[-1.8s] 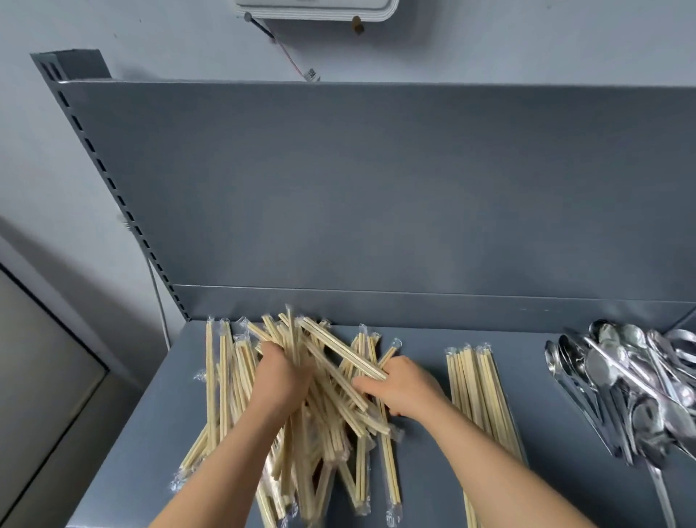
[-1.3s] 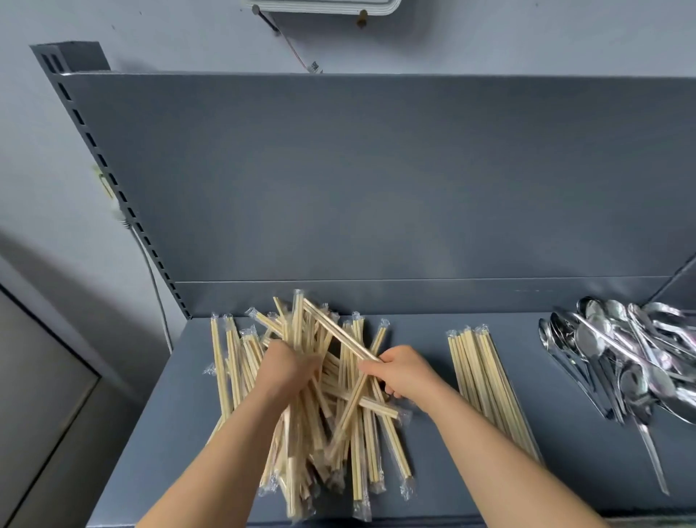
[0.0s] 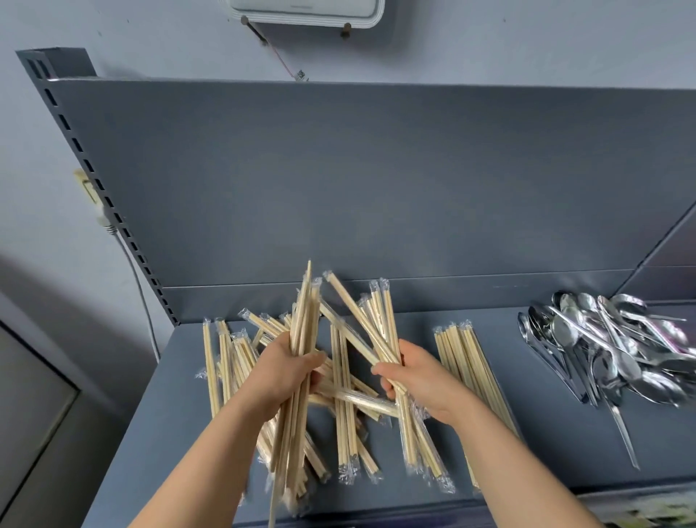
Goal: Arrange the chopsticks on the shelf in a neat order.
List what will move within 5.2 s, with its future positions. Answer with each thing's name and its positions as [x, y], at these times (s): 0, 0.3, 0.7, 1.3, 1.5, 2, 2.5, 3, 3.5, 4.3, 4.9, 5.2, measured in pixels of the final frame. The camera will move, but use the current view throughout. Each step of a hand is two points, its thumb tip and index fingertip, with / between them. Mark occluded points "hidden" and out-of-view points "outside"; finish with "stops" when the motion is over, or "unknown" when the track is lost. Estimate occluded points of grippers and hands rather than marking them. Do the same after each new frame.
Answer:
bunch of wrapped wooden chopsticks: [296, 383] [351, 356] [401, 329] [467, 301] [463, 312] [461, 315] [457, 343] [436, 388] [444, 402] [456, 405] hidden hidden
bunch of wrapped wooden chopsticks: [237, 392] [237, 392] [237, 392] [237, 392] [237, 392] [237, 392] [237, 392] [237, 392] [237, 392] [237, 392] [237, 392] [248, 410]
neat stack of wrapped chopsticks: [476, 397] [476, 397] [476, 397] [476, 397] [476, 397] [476, 397] [476, 397] [476, 397] [480, 410] [482, 410] [447, 400] [447, 400]
left hand: [325, 353]/[311, 352] [386, 323]/[365, 318] [422, 307]/[411, 298] [477, 310]/[457, 293] [470, 329]/[452, 323] [468, 334]/[447, 322] [467, 347]/[450, 328] [432, 369]/[415, 348] [433, 378]/[412, 360] [446, 372]/[395, 352] [328, 379]/[295, 380] [290, 389]/[272, 374]
right hand: [373, 369]/[369, 356] [375, 366]/[367, 352] [388, 351]/[391, 358] [439, 262]/[439, 226] [436, 262]/[440, 221] [452, 232]/[429, 236] [444, 255]/[428, 253] [460, 336]/[463, 316] [458, 368]/[465, 332] [451, 372]/[455, 333] [379, 361]/[378, 344] [321, 382]/[345, 366]

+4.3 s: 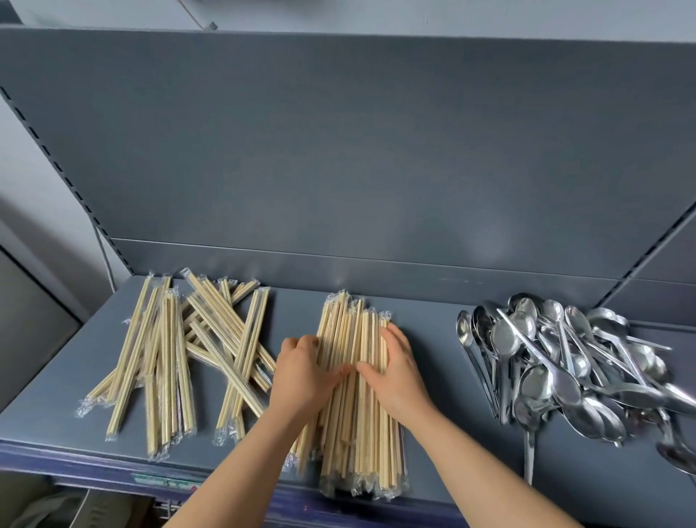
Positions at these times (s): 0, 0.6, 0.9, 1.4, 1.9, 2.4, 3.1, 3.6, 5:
bunch of wrapped wooden chopsticks: [231, 332] [231, 332] [237, 334] [235, 351] [238, 360] [248, 343] [217, 308] [216, 295] [289, 369]
neat stack of wrapped chopsticks: [375, 403] [340, 385] [340, 385] [340, 385] [340, 385] [340, 385] [340, 385] [340, 385] [348, 390]
left hand: [350, 358]/[311, 330] [230, 344]/[197, 339] [197, 347]/[185, 331] [190, 332]/[187, 318] [190, 337]/[160, 315] [190, 343]/[176, 313] [213, 285]/[230, 279] [259, 299]/[244, 294] [292, 331]/[284, 336]
right hand: [360, 359]/[381, 321] [279, 334]/[293, 319] [220, 345]/[260, 336] [228, 358]/[248, 354] [202, 364]/[249, 344] [237, 346]/[237, 355] [190, 339]/[200, 342] [189, 206]/[211, 179] [360, 356]/[379, 360]

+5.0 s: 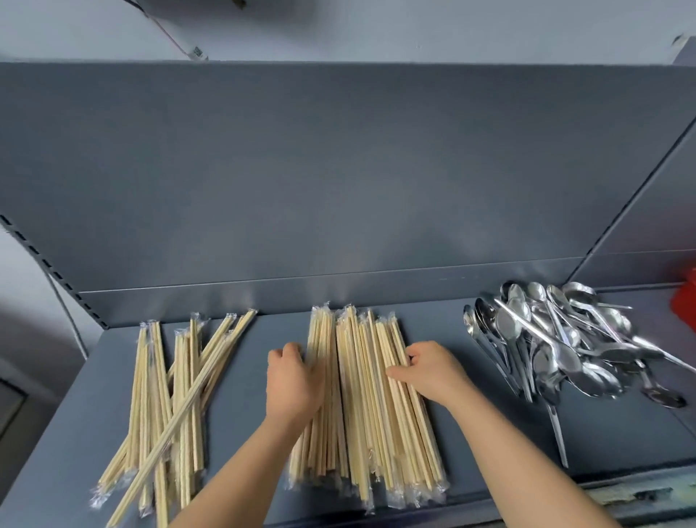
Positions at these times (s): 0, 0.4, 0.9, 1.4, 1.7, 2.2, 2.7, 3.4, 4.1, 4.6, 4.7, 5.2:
bunch of wrapped wooden chopsticks: [169, 414] [169, 414] [169, 414] [160, 418] [141, 419] [179, 410] [171, 385] [174, 362] [181, 362] [199, 371] [198, 371] [249, 382]
neat stack of wrapped chopsticks: [386, 405] [360, 402] [335, 406] stops
left hand: [315, 358]/[308, 365] [312, 368]/[306, 387] [289, 357]/[271, 350] [181, 396]/[149, 391] [145, 396]/[147, 405] [203, 388]/[192, 383] [198, 367]/[203, 354] [234, 362]/[217, 354] [238, 351]/[225, 347] [257, 365]/[244, 364] [252, 362]/[248, 361] [272, 340]/[264, 363]
right hand: [388, 369]/[403, 368] [365, 364]/[378, 362] [352, 349]/[382, 333] [218, 380]/[243, 366] [203, 385]/[209, 380] [212, 387]/[212, 374] [209, 349]/[185, 347] [141, 305]/[145, 279] [164, 247]/[147, 240] [167, 260]/[168, 285] [160, 271]/[164, 277] [307, 291]/[334, 282]

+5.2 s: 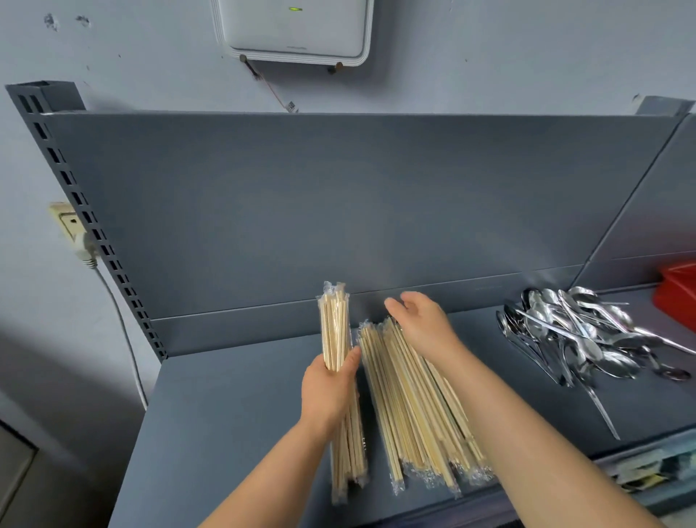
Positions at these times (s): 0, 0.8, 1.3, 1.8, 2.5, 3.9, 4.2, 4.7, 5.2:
bunch of wrapped wooden chopsticks: [341, 386] [371, 408] hidden hidden hidden hidden hidden hidden hidden
neat stack of wrapped chopsticks: [419, 403] [424, 397] [408, 402] [358, 393] [346, 378] [343, 397] [346, 410] [348, 424] [350, 429]
left hand: [356, 347]/[349, 369] [345, 374]/[354, 384] [341, 367]/[347, 392] [316, 375]/[312, 355] [276, 376]/[265, 346] [327, 384]/[314, 366] [329, 410]/[314, 367] [335, 428]/[308, 381] [272, 446]/[260, 401]
right hand: [386, 300]/[399, 293] [374, 390]/[421, 346] [363, 427]/[400, 344] [371, 439]/[317, 358] [388, 342]/[385, 327] [351, 383]/[353, 344] [353, 397]/[356, 354] [353, 430]/[360, 366] [406, 387]/[408, 361]

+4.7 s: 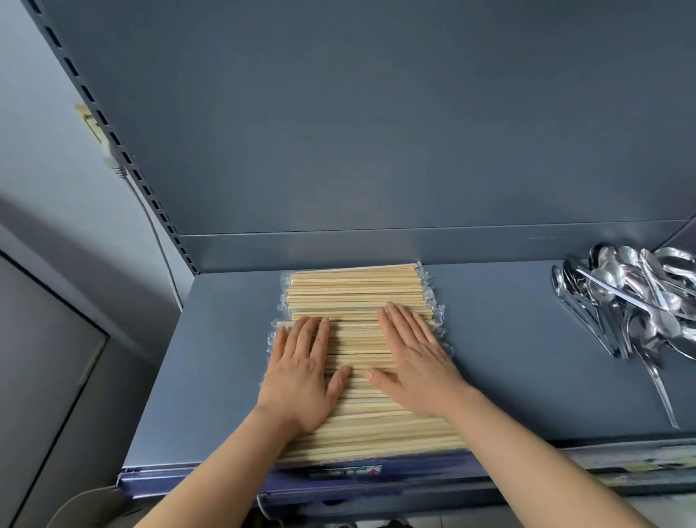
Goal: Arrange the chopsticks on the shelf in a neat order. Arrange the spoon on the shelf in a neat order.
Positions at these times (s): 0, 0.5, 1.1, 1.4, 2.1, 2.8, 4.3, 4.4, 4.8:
neat stack of wrapped chopsticks: [359, 361] [361, 366] [363, 359] [362, 357] [489, 340] stops
left hand: [347, 363]/[326, 314] [285, 368]/[278, 326] [283, 300]/[268, 277] [300, 289]/[289, 264] [341, 324]/[325, 282] [342, 390]/[329, 338] [483, 310]/[478, 295] [530, 304]/[521, 288] [618, 304]/[619, 279]
right hand: [365, 367]/[382, 306] [429, 334]/[436, 308] [438, 281]/[446, 266] [414, 272]/[417, 257] [373, 320]/[393, 275] [393, 385]/[410, 333] [677, 332]/[675, 320] [690, 326]/[692, 314] [656, 322]/[665, 319]

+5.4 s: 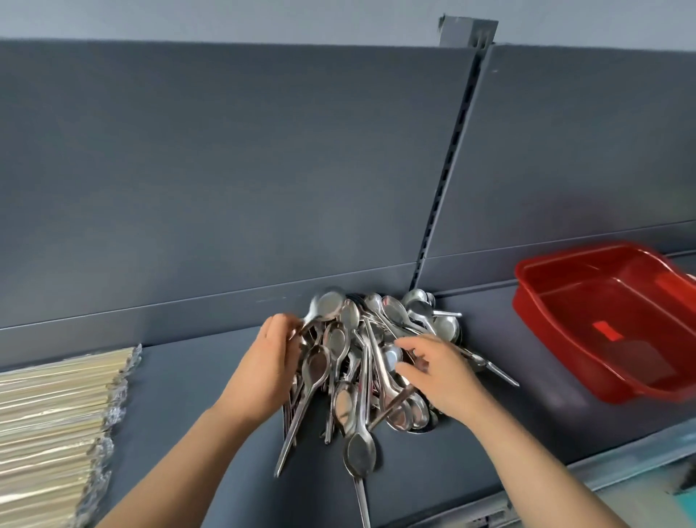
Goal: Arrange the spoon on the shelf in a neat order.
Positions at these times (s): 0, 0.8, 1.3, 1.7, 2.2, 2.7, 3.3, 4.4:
steel spoon: [312, 316] [285, 377] [289, 395] [304, 397] [294, 393] [301, 397] [307, 391] [268, 356]
steel spoon: [306, 394] [311, 389] [293, 392] [307, 396] [297, 392] [304, 395] [310, 390] [269, 354]
steel spoon: [361, 430] [361, 430] [361, 432] [319, 382] [299, 390] [306, 392] [312, 387] [270, 353]
pair of steel spoons: hidden hidden hidden [369, 439] [373, 445] [389, 445] [366, 412] [359, 368]
left hand: [297, 334]/[301, 332] [313, 418]/[293, 430] [283, 407]/[284, 439] [323, 417]/[316, 437] [297, 419]/[303, 441] [302, 417]/[313, 442] [328, 416]/[323, 435] [284, 374]/[297, 391]
right hand: [395, 365]/[390, 347] [326, 353]/[320, 350] [343, 394]/[334, 386] [343, 348]/[338, 346] [365, 370]/[386, 379] [371, 368]/[390, 367] [378, 333]/[399, 355] [380, 341]/[379, 342]

